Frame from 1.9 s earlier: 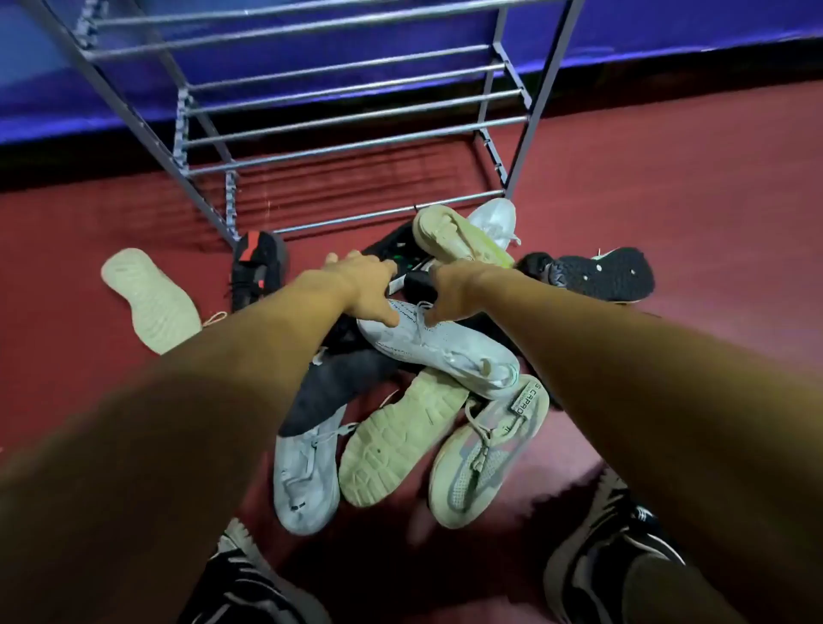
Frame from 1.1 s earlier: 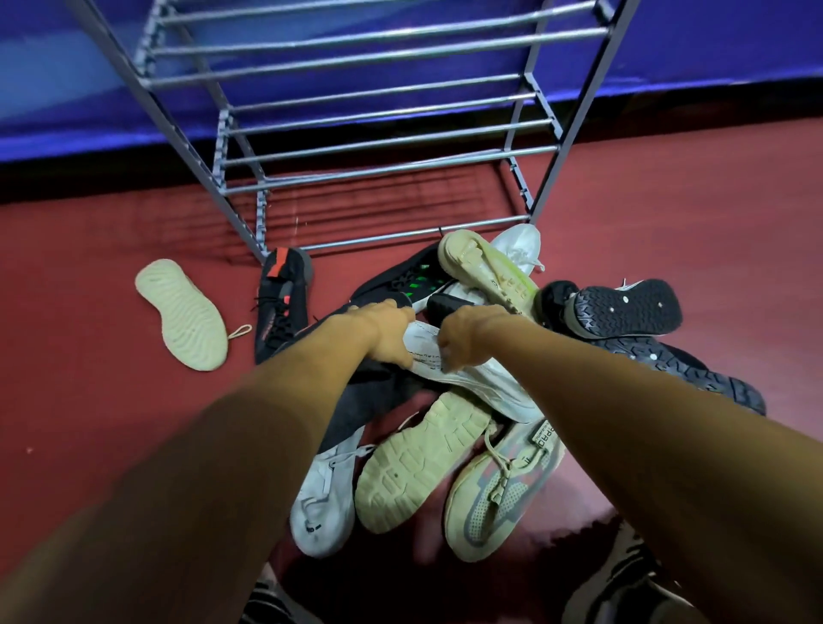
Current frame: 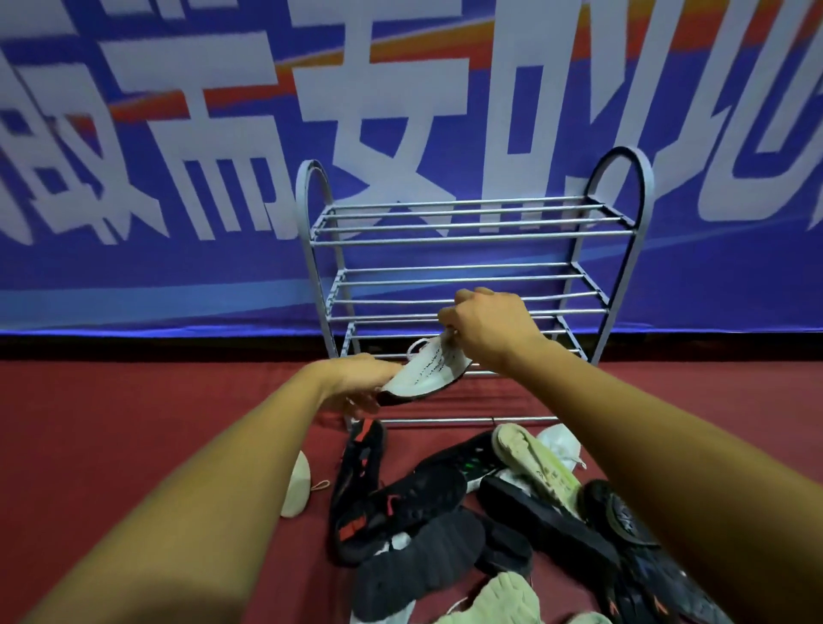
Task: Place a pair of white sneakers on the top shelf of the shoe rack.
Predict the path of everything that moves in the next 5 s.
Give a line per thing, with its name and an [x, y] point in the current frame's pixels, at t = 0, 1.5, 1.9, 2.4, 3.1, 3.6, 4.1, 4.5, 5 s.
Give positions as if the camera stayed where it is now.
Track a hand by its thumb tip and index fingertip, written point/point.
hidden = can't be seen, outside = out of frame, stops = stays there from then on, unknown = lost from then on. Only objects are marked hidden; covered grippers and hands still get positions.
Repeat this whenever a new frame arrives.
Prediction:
white sneaker with black sole: [431, 368] [364, 247] [366, 228] [347, 225] [344, 217] stops
black sneaker with gray pattern: [419, 564] [419, 564] [419, 564] [419, 564] [419, 564] [419, 564] [419, 564] [419, 564] [419, 539]
left hand: [408, 375]/[394, 389] [328, 284]/[336, 281] [340, 257]/[341, 257] [334, 252]/[332, 250] [330, 234]/[327, 241] [357, 319]/[355, 323] [375, 472]/[368, 463] [387, 560]/[380, 537] [405, 598]/[401, 532]
right hand: [448, 326]/[445, 320] [378, 251]/[380, 260] [374, 249]/[374, 260] [361, 240]/[349, 246] [357, 233]/[357, 242] [385, 317]/[392, 326] [414, 462]/[433, 467] [406, 553]/[422, 537] [425, 574]/[431, 561]

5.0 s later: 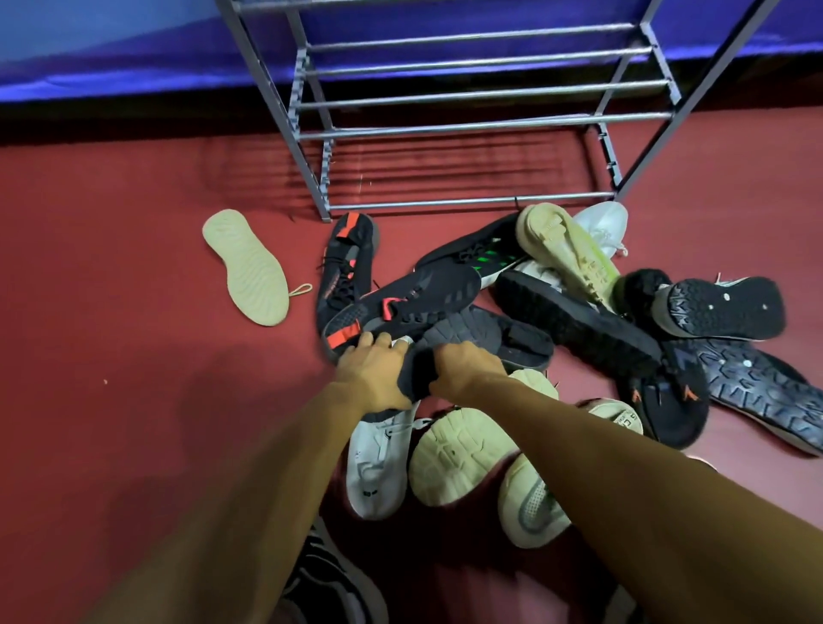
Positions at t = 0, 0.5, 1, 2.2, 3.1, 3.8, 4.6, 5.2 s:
all-white sneaker: [379, 457] [379, 457] [377, 457] [372, 319] outside outside outside outside
black sneaker with gray pattern: [428, 358] [440, 364] [430, 271] stops
left hand: [411, 404]/[403, 339] [394, 413]/[389, 379] [364, 454]/[338, 449] [356, 283]/[337, 289] outside outside outside outside
right hand: [433, 382]/[439, 367] [418, 433]/[426, 422] [395, 438]/[412, 425] [448, 301]/[452, 303] outside outside outside outside

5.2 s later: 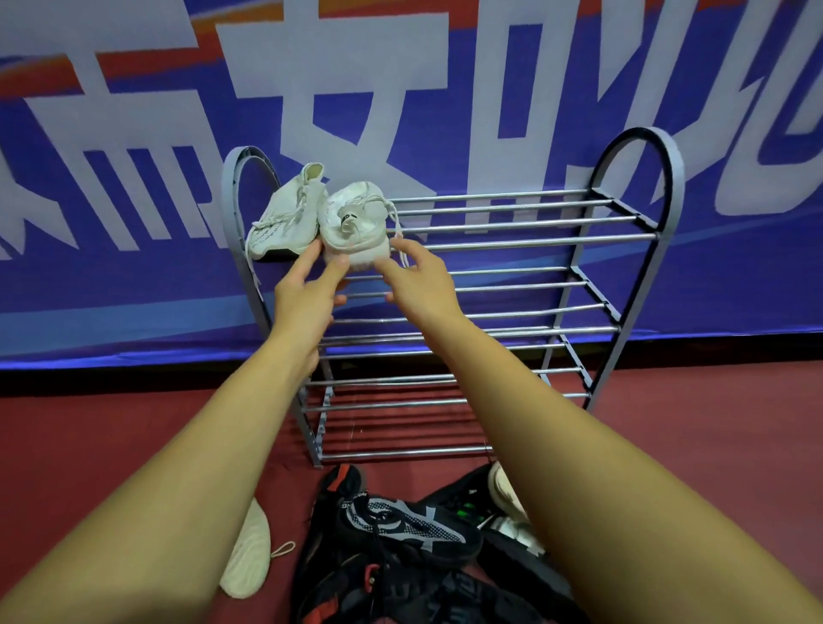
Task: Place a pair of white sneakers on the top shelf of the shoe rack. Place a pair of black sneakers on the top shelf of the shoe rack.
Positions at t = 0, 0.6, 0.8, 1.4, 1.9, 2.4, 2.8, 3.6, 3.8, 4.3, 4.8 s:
black sneaker with gray pattern: [409, 529] [409, 529] [409, 529] [419, 531] [431, 534] [429, 503] [438, 458] [474, 346] [461, 325] [457, 284] [434, 241]
left hand: [345, 254]/[325, 235] [422, 412]/[412, 394] [424, 458]/[419, 431] [396, 546]/[402, 494] [405, 532]/[412, 525] [422, 492]/[413, 489] [446, 433]/[435, 437] [452, 338]/[451, 344] [428, 348]/[424, 357] [415, 339]/[414, 347] [418, 287]/[413, 295]
right hand: [368, 253]/[380, 242] [461, 419]/[475, 396] [461, 442]/[471, 423] [447, 546]/[463, 517] [451, 566]/[454, 518] [468, 479]/[475, 443] [459, 433]/[465, 421] [490, 343]/[498, 342] [476, 324]/[481, 322] [477, 275]/[468, 289] [451, 287]/[450, 300]

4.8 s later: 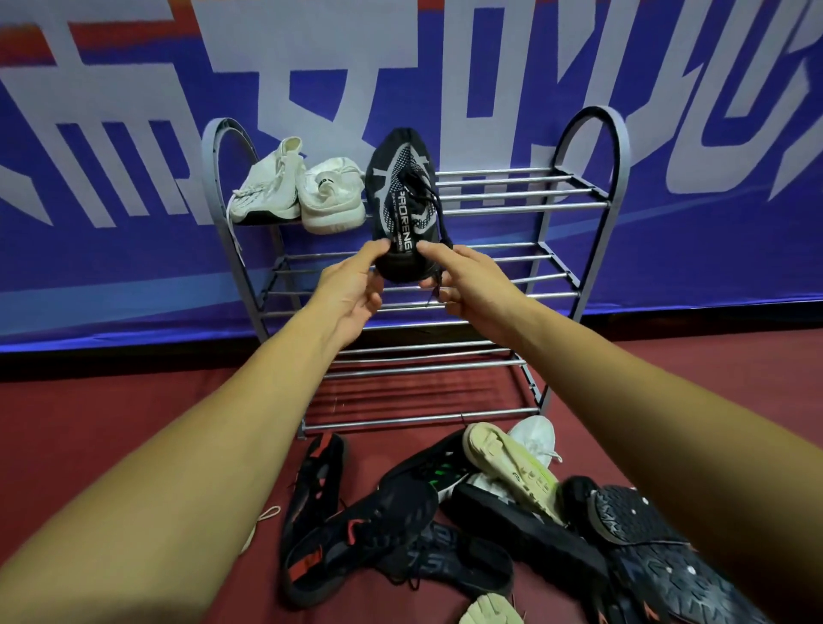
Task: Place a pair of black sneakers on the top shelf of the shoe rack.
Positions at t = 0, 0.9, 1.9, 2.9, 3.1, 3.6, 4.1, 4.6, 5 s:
black sneaker with gray pattern: [527, 537] [527, 537] [527, 537] [538, 537] [537, 532] [505, 494] [481, 374] [460, 312] [487, 258]
left hand: [391, 245]/[386, 253] [393, 200]/[392, 221] [464, 356]/[454, 364] [491, 519]/[490, 496] [489, 512]/[485, 495] [475, 487]/[469, 469] [458, 423]/[447, 393] [429, 346]/[425, 365] [441, 289]/[440, 294]
right hand: [420, 242]/[420, 258] [418, 205]/[411, 229] [463, 375]/[476, 381] [526, 542]/[529, 512] [534, 538]/[531, 521] [530, 504]/[517, 480] [518, 354]/[500, 339] [511, 285]/[482, 266] [536, 251]/[538, 219]

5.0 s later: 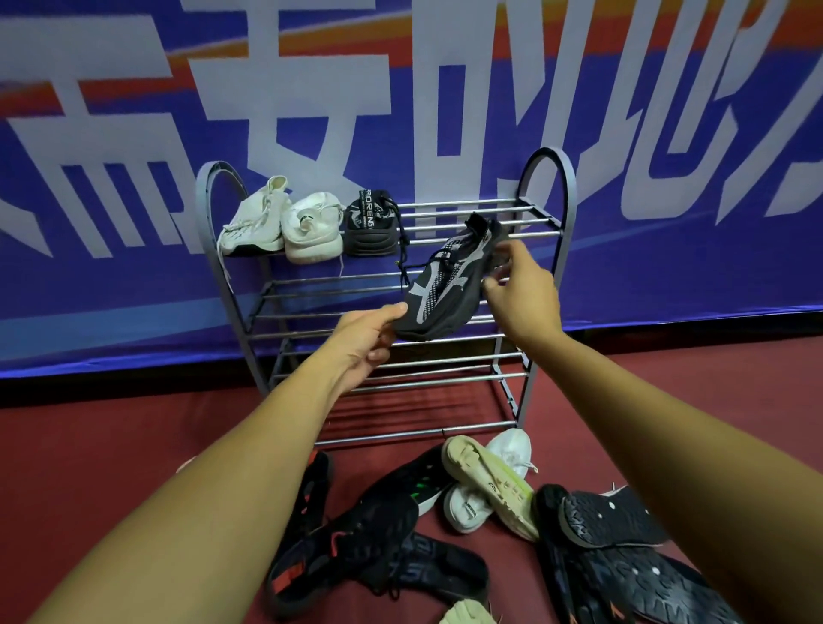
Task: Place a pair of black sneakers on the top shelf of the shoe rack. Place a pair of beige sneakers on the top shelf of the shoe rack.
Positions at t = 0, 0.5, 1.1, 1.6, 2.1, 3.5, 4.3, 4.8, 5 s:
black sneaker with gray pattern: [447, 283] [446, 274] [443, 255] [440, 239] [434, 221] [420, 218] stops
beige sneaker with lime accent: [491, 484] [491, 484] [491, 484] [491, 484] [491, 484] [491, 484] [491, 476] [492, 473] [482, 464]
left hand: [408, 311]/[407, 316] [396, 291]/[404, 301] [424, 303]/[419, 303] [419, 271]/[414, 270] [430, 250]/[424, 257] [471, 397]/[458, 399] [459, 450]/[447, 442] [467, 442]/[455, 439] [454, 422]/[444, 420]
right hand: [490, 277]/[492, 249] [459, 275]/[485, 265] [469, 277]/[474, 267] [461, 261]/[454, 275] [460, 256]/[460, 258] [480, 418]/[495, 419] [466, 466]/[479, 446] [484, 443]/[482, 442] [476, 433]/[477, 433]

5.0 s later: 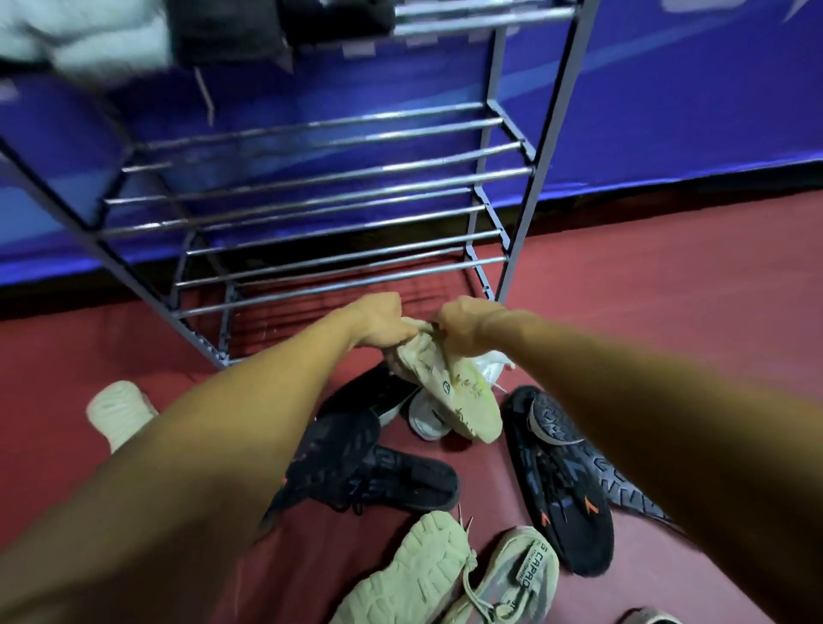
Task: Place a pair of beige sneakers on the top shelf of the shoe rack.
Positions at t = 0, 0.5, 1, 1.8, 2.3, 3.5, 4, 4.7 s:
beige sneaker with lime accent: [446, 382] [382, 281] [443, 95] outside outside outside hidden hidden
left hand: [410, 332]/[397, 329] [329, 255]/[326, 267] [372, 241]/[392, 235] [458, 124]/[469, 122] [475, 65]/[460, 88] [401, 171]/[402, 180] [395, 436]/[384, 420] [283, 415]/[276, 393]
right hand: [440, 341]/[441, 340] [379, 254]/[385, 241] [447, 141]/[432, 131] [466, 74]/[511, 86] [507, 55]/[513, 68] [467, 123]/[472, 138] [456, 444]/[468, 434] [352, 411]/[370, 402]

